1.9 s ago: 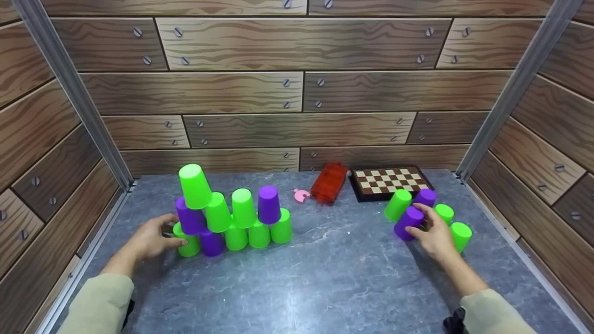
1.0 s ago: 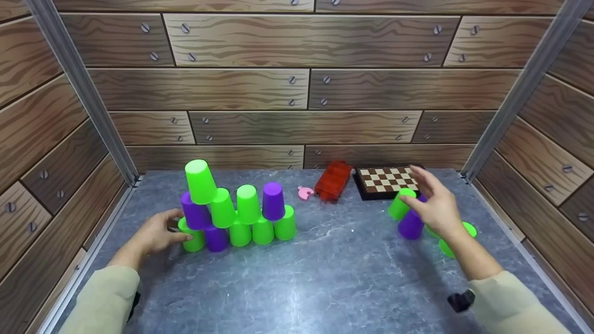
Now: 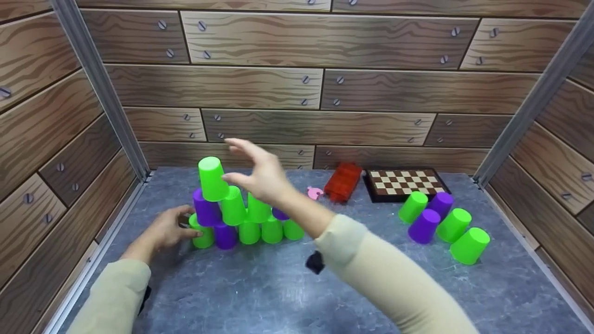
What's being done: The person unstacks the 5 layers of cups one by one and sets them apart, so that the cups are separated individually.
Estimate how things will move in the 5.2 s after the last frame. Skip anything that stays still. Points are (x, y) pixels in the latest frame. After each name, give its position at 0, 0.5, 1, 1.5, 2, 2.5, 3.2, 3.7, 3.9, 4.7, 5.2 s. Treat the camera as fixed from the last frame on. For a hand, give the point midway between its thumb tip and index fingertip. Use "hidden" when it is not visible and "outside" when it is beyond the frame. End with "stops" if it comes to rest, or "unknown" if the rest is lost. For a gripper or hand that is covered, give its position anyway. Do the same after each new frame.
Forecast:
green plastic cup: (213, 179) (213, 180) (213, 180) (222, 168) (292, 162) (365, 188) (421, 227) (439, 248) (441, 251) (439, 247) (440, 246)
right hand: (237, 164) (217, 174) (217, 176) (231, 165) (301, 158) (373, 183) (427, 222) (444, 242) (446, 244) (445, 242) (445, 239)

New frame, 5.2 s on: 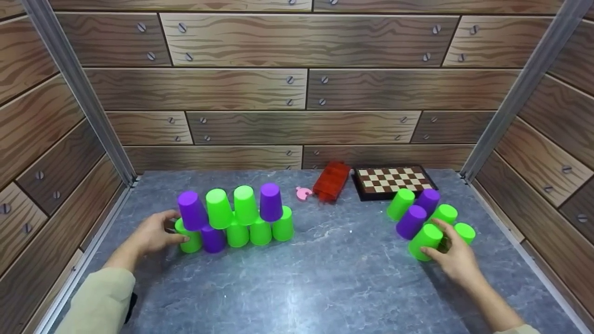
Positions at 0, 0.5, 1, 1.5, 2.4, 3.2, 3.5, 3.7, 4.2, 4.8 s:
purple plastic cup: (271, 202) (271, 202) (271, 202) (271, 202) (270, 201) (344, 183) (363, 190) (366, 195) (372, 203) (376, 205)
right hand: (432, 235) (438, 225) (395, 198) (311, 188) (279, 198) (352, 181) (370, 188) (373, 194) (379, 201) (382, 202)

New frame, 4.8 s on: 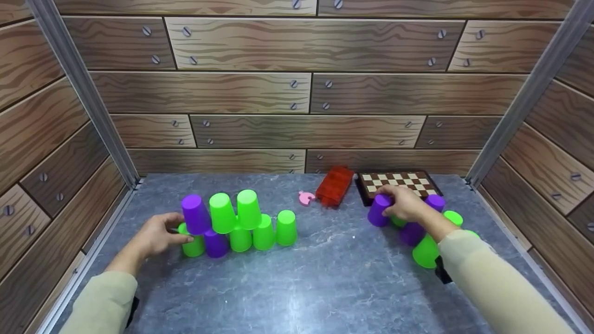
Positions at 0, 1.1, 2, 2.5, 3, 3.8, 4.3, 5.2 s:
green plastic cup: (249, 210) (249, 210) (249, 210) (248, 209) (252, 205) (342, 211) (382, 219) (395, 228)
right hand: (385, 207) (355, 184) (259, 197) (252, 201) (257, 199) (348, 206) (388, 214) (399, 223)

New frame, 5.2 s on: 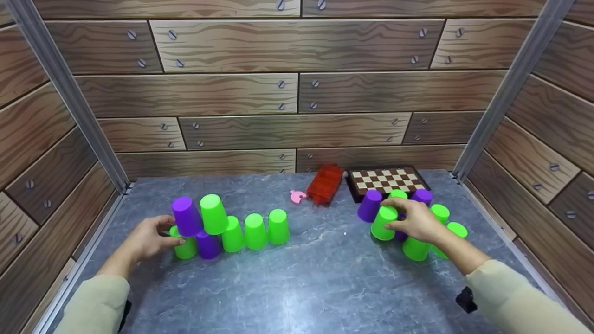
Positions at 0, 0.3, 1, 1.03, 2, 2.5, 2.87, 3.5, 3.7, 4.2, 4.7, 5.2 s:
green plastic cup: (213, 214) (213, 214) (213, 214) (213, 214) (213, 214) (213, 214) (213, 214) (213, 214) (213, 214) (214, 213) (243, 194) (317, 197)
right hand: (389, 218) (387, 219) (385, 220) (385, 220) (389, 216) (378, 197) (318, 192) (226, 196) (221, 201) (220, 206) (253, 189) (326, 192)

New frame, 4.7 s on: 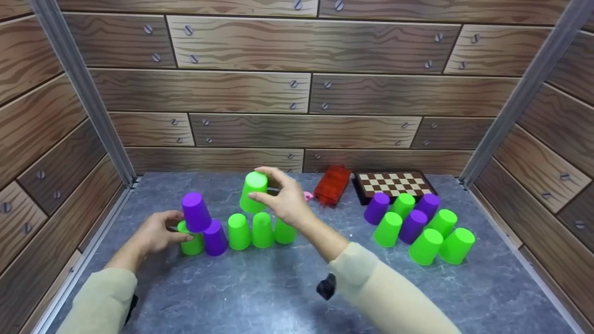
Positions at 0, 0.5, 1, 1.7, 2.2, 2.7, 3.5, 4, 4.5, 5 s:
green plastic cup: (253, 192) (328, 198) (377, 226) (396, 250) (398, 252) (399, 250) (399, 247) stops
right hand: (263, 187) (337, 194) (384, 220) (402, 241) (404, 243) (405, 242) (406, 239) (409, 228) (352, 190) (243, 178)

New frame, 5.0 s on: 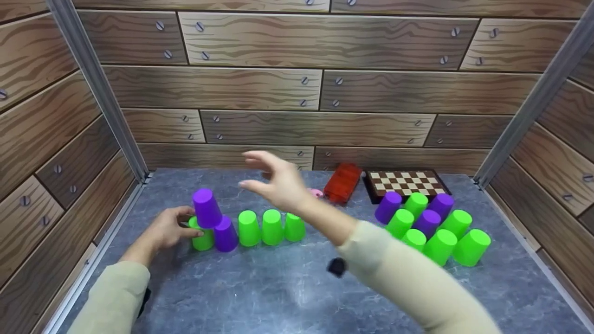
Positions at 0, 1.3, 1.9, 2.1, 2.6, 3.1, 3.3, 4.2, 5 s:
purple plastic cup: (207, 209) (210, 206) (294, 182) (324, 181) (357, 192) (363, 202) (364, 206) stops
right hand: (254, 175) (219, 200) (301, 178) (333, 177) (365, 188) (371, 199) (372, 201) (370, 204) (373, 197)

